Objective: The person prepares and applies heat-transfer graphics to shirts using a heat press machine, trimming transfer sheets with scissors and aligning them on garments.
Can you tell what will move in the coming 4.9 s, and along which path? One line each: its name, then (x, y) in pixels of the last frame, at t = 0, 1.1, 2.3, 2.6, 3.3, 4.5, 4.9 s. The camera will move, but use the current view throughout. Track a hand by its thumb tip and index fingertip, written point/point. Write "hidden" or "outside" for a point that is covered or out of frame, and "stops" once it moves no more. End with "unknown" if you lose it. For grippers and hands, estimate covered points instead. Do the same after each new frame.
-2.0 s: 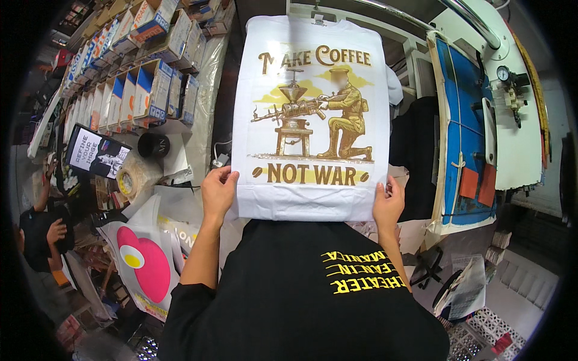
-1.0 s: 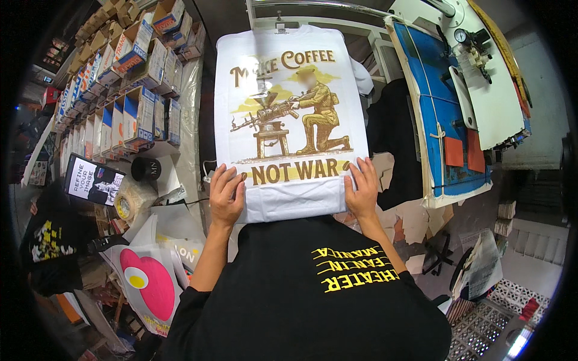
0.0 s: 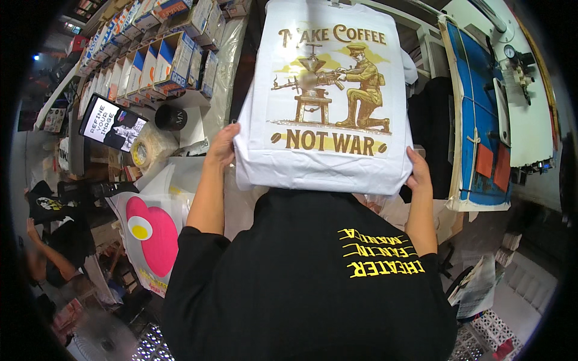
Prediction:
left hand: (239, 123)/(247, 121) (226, 140)/(228, 118) (215, 43)/(225, 39) (217, 44)/(228, 40) (266, 127)/(269, 119) (281, 136)/(280, 125) (280, 134)/(278, 123)
right hand: (407, 147)/(398, 144) (420, 155)/(424, 144) (425, 63)/(420, 58) (428, 63)/(422, 59) (391, 140)/(398, 127) (513, 164)/(517, 173) (507, 153)/(510, 167)

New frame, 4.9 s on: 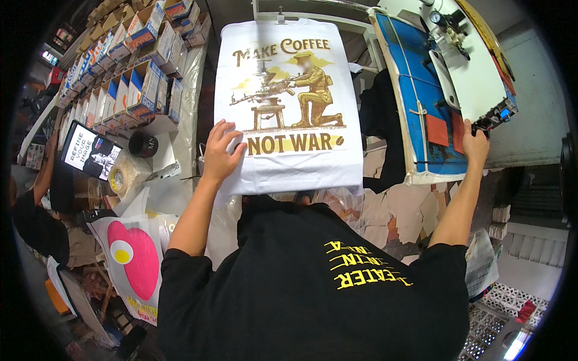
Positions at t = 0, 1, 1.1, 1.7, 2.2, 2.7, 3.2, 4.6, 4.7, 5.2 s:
white 'Make Coffee Not War' T-shirt: (287, 104) hidden hidden (347, 56) stops
blue and white sliding heat press head: (438, 90) (312, 89) (303, 88) (292, 51) stops
black 'Gold Rank' T-shirt: hidden (423, 131) (423, 131) (423, 131) (418, 132) (413, 130) (417, 125) (411, 131) stops
left hand: (241, 146)/(238, 136) (180, 187)/(179, 183) (174, 198)/(173, 194) (396, 219)/(395, 212) (401, 74)/(396, 72) (402, 76)/(400, 78) (381, 49)/(378, 47) (367, 85)/(356, 83) (369, 88)/(356, 87) (400, 118)/(399, 113)
right hand: (464, 118)/(471, 132) (294, 115)/(348, 57) (280, 117)/(328, 56) (379, 141)/(388, 117) (458, 177)/(459, 175) (432, 89)/(431, 85) (433, 82)/(432, 83) (441, 99)/(441, 100) (440, 100)/(441, 100) (448, 185)/(439, 186)

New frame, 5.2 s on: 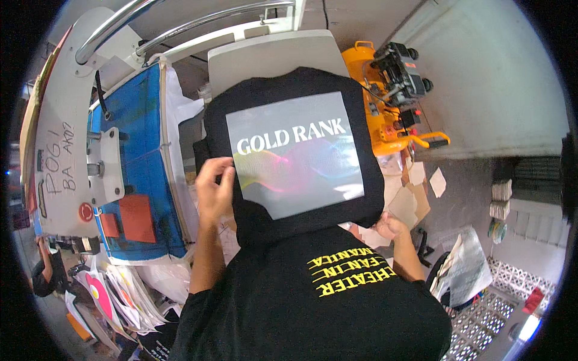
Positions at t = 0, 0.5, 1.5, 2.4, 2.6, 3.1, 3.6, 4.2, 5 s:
black 'Gold Rank' T-shirt: (296, 161) (298, 182) (296, 157) (283, 102) (284, 103) (286, 108) (286, 109) (292, 114) (303, 162)
left hand: (229, 168)/(229, 161) (264, 239)/(266, 236) (208, 115)/(206, 117) (195, 37)/(193, 39) (199, 39)/(197, 40) (233, 39)/(229, 43) (239, 39)/(230, 32) (245, 122)/(234, 102) (102, 212)/(87, 218)
right hand: (382, 211)/(370, 211) (369, 231)/(368, 229) (345, 87)/(351, 78) (336, 13)/(342, 14) (333, 16)/(338, 17) (317, 23)/(322, 23) (309, 29)/(314, 26) (331, 99)/(339, 76) (300, 266)/(311, 260)

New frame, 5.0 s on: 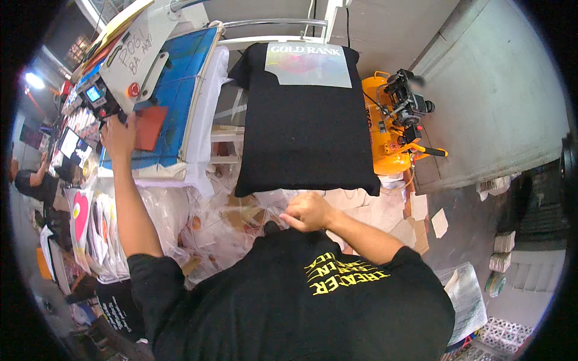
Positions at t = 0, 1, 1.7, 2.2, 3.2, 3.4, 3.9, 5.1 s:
white 'Make Coffee Not War' T-shirt: (206, 122) (206, 122) (186, 118) (181, 125) hidden outside (329, 360) (328, 340)
blue and white sliding heat press head: (149, 86) (245, 79) (272, 74) (272, 74) hidden hidden hidden hidden
left hand: (133, 115)/(115, 118) (139, 193)/(132, 185) (127, 174)/(136, 171) (105, 173)/(110, 173) unknown
right hand: (284, 219)/(296, 218) (229, 97)/(270, 51) (220, 129)/(226, 120) (207, 178)/(216, 176) unknown

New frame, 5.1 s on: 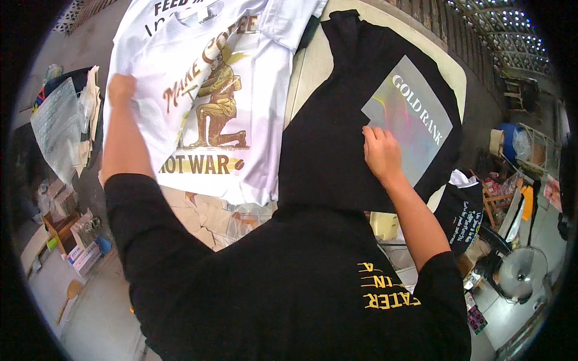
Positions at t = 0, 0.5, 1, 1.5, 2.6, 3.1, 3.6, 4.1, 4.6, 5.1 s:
white 'Make Coffee Not War' T-shirt: (208, 104) (195, 98) stops
translucent 'Gold Rank' transfer film: (411, 117) (409, 118) (409, 125) (408, 127) (405, 127) (408, 120) (444, 150) (414, 268) (335, 298) (361, 290)
left hand: (124, 76)/(118, 78) (332, 116)/(335, 99) (351, 137)/(351, 113) (351, 137)/(351, 113) (349, 138)/(349, 115) (348, 138)/(348, 115) (343, 137)/(344, 113) (393, 165)/(408, 145) (405, 115)/(407, 89) (377, 210)/(392, 206)
right hand: (370, 140)/(366, 129) (368, 136)/(367, 127) (372, 132)/(370, 124) (378, 126)/(376, 118) (397, 99)/(394, 92) (424, 105)/(426, 98) (471, 181)/(466, 182) (390, 291)/(390, 290) (303, 301)/(302, 302) (354, 287)/(351, 287)

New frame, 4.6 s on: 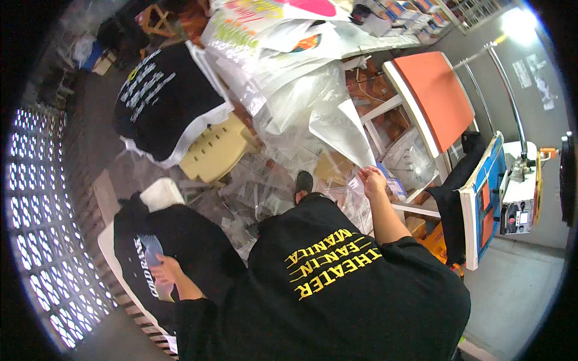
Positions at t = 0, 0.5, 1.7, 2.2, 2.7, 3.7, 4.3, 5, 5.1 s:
black 'Gold Rank' T-shirt: (453, 194) (453, 194) (425, 245) (401, 170) (45, 191) (181, 248) stops
translucent 'Gold Rank' transfer film: (343, 132) (317, 99) hidden hidden hidden hidden hidden hidden hidden
left hand: (157, 253)/(149, 266) (217, 210)/(203, 203) (408, 216)/(407, 214) (143, 274)/(146, 231) unknown
right hand: (366, 170)/(369, 167) (318, 115)/(321, 114) (437, 305)/(443, 294) (539, 148)/(536, 122) unknown

